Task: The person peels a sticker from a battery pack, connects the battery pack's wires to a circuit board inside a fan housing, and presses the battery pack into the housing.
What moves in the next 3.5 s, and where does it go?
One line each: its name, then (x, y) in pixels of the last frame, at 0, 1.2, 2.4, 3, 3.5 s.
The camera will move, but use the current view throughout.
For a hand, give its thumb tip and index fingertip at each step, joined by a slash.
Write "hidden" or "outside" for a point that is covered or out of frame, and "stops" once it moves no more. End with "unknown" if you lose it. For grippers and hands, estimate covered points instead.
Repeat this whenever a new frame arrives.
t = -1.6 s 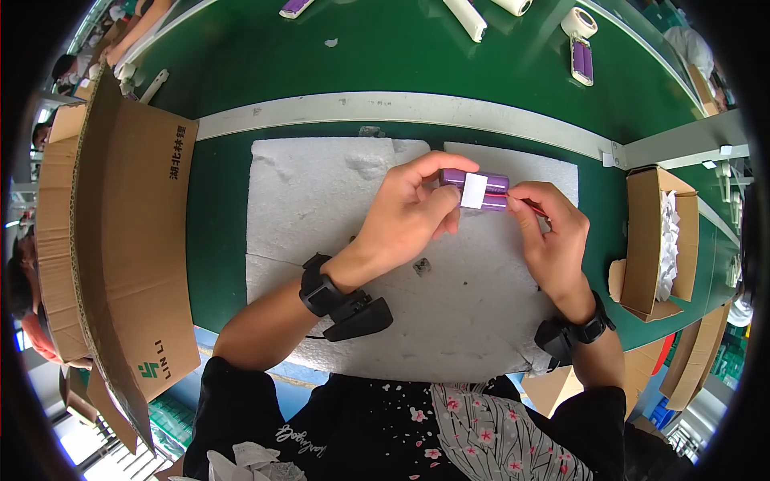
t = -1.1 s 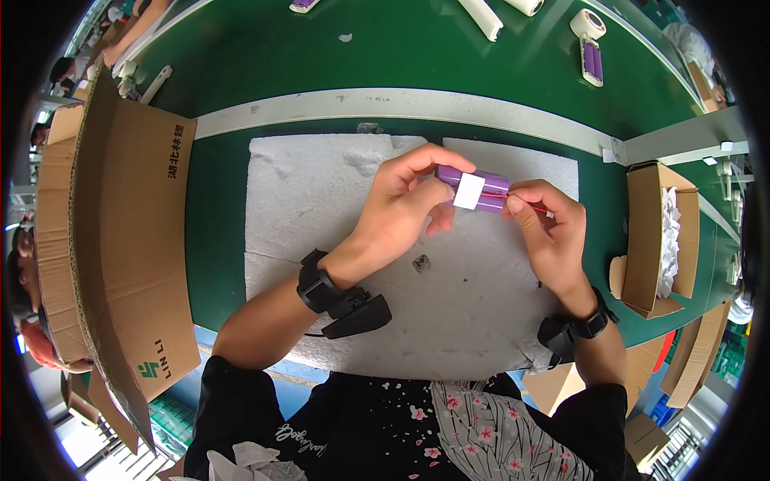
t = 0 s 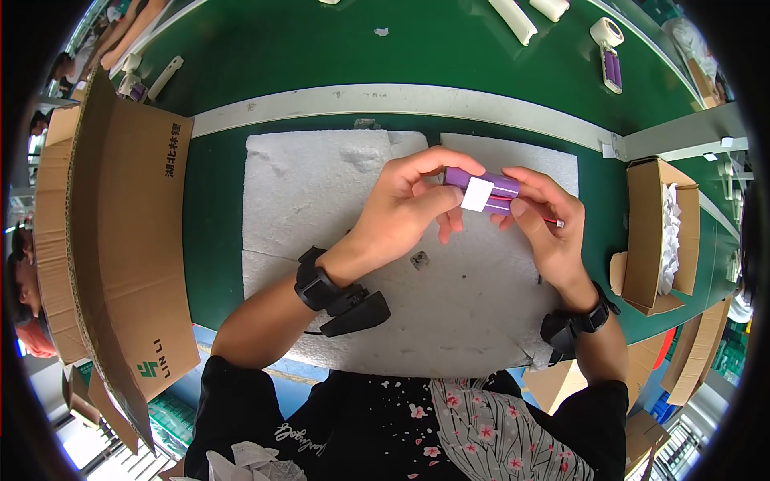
purple battery pack: (480, 191) (474, 174) (490, 200) stops
left hand: (456, 193)/(480, 172) (471, 204)/(489, 150) (485, 233)/(509, 184) stops
right hand: (517, 201)/(504, 168) (522, 188)/(511, 188) (498, 225)/(492, 233) (499, 224)/(485, 229) (502, 224)/(485, 229)

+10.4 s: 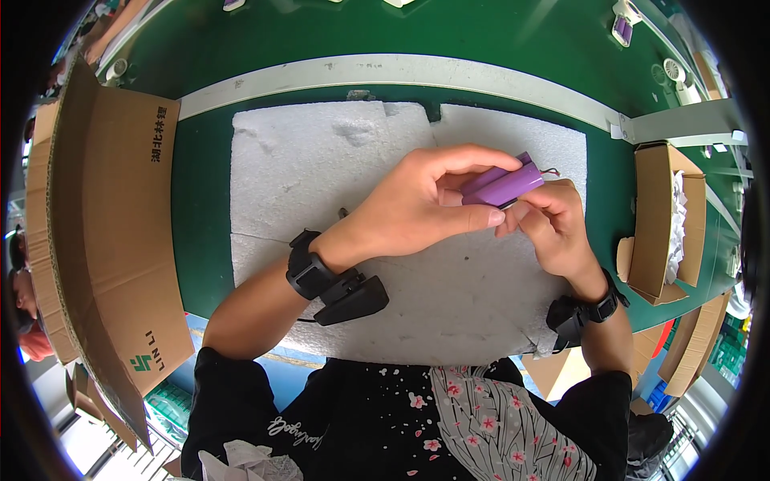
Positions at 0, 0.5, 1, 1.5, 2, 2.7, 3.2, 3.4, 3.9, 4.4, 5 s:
purple battery pack: (503, 182) (502, 169) (490, 161) (483, 165) (480, 158) (485, 168) (489, 170) (491, 173) (490, 175) (508, 162) (514, 161)
white sticker: hidden (503, 198) (500, 193) (498, 189) (492, 173) (492, 186) (492, 188) (493, 192) (494, 194) (508, 182) (527, 176)
left hand: (498, 222)/(519, 168) (490, 189)/(510, 148) (492, 192)/(516, 163) (493, 204)/(512, 161) (490, 181)/(505, 143) (486, 197)/(513, 160) (487, 200)/(502, 147) (493, 203)/(503, 145) (491, 207)/(503, 146) (493, 196)/(509, 135) (507, 195)/(526, 137)
right hand: (520, 210)/(508, 223) (519, 213)/(512, 228) (523, 210)/(513, 222) (516, 200)/(506, 218) (512, 187)/(500, 204) (508, 191)/(503, 211) (500, 192)/(509, 213) (496, 193)/(512, 212) (501, 191)/(515, 208) (517, 187)/(522, 200) (523, 172)/(524, 184)

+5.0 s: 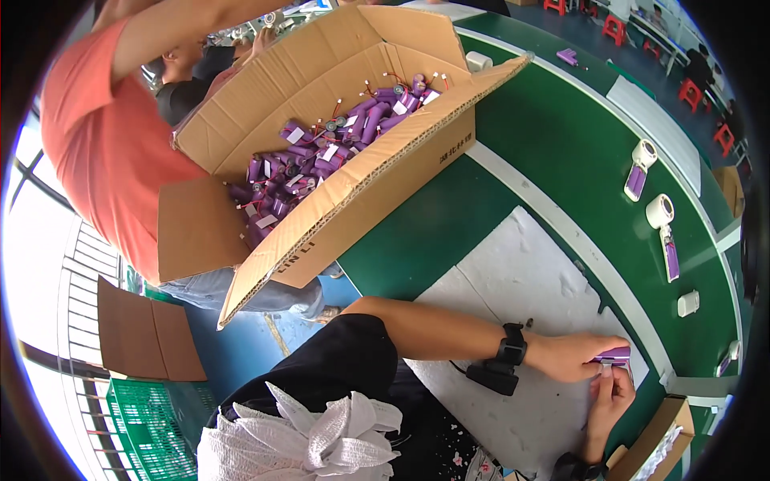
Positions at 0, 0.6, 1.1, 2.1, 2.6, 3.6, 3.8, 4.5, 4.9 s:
purple battery pack: (612, 356) (609, 351) (605, 323) (613, 372) (614, 368) (610, 390) (601, 396) (595, 403) (596, 403)
cream handheld fan housing: (476, 63) (476, 63) (476, 63) (476, 63) (519, 90) (606, 358) (604, 353) stops
small green circuit board: hidden hidden hidden hidden hidden (592, 355) (585, 364) stops
left hand: (596, 372)/(626, 348) (596, 373)/(622, 345) (597, 339)/(615, 307) (618, 236)/(633, 175) (511, 110)/(503, 101) (587, 364)/(594, 354) (578, 377)/(586, 368) (577, 377)/(580, 376) (580, 376)/(586, 372)
right hand: (607, 367)/(600, 375) (604, 369)/(601, 376) (629, 378)/(629, 378) (610, 373)/(609, 353) (611, 370)/(612, 351) (596, 381)/(603, 384) (589, 385)/(595, 388) stops

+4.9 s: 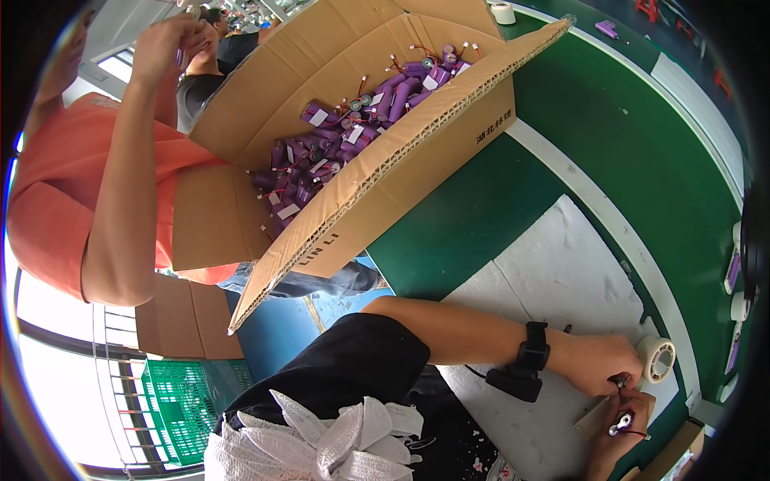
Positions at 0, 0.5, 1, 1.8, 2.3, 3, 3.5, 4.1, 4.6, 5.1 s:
left hand: (611, 393)/(617, 390) (611, 393)/(620, 388) (604, 387)/(616, 390) (605, 396)/(621, 391) (602, 390)/(622, 394) (611, 396)/(613, 389) (605, 388)/(614, 382) (602, 387)/(621, 375) (599, 387)/(619, 376) (605, 387)/(624, 379)
right hand: (620, 398)/(623, 409) (615, 401)/(619, 408) (614, 403)/(617, 408) (610, 404)/(616, 406) (645, 418)/(638, 406) (617, 403)/(625, 397) (611, 399)/(621, 389) (605, 404)/(612, 395) stops

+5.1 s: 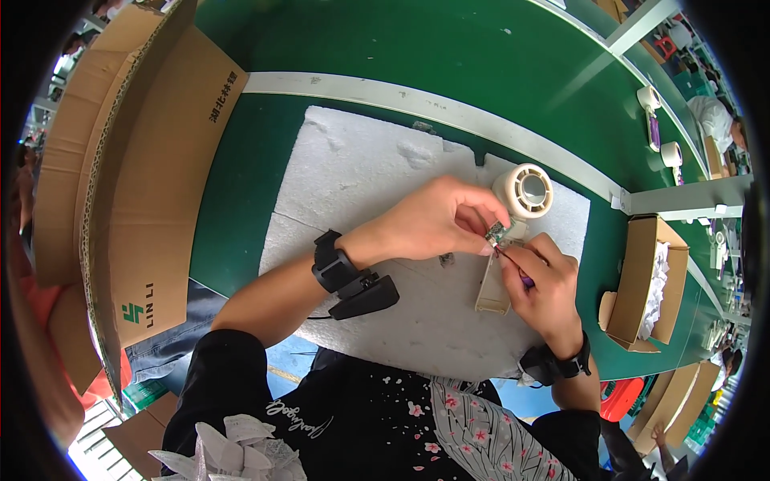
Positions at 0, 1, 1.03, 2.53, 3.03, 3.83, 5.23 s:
purple battery pack: (527, 278) (542, 256) (541, 258) (541, 252) (537, 258) (542, 264) (540, 270)
small green circuit board: (496, 233) (521, 236) (520, 236) (520, 231) (510, 231) (518, 242) (507, 244)
left hand: (486, 251)/(504, 231) (502, 247)/(521, 234) (502, 248)/(522, 235) (501, 253)/(512, 231) (494, 250)/(504, 224) (489, 263)/(481, 256) (485, 255)/(510, 226)
right hand: (506, 261)/(506, 253) (524, 243)/(533, 220) (524, 243)/(533, 220) (521, 239)/(530, 217) (520, 238)/(526, 222) (518, 246)/(526, 234) (512, 253)/(518, 237)

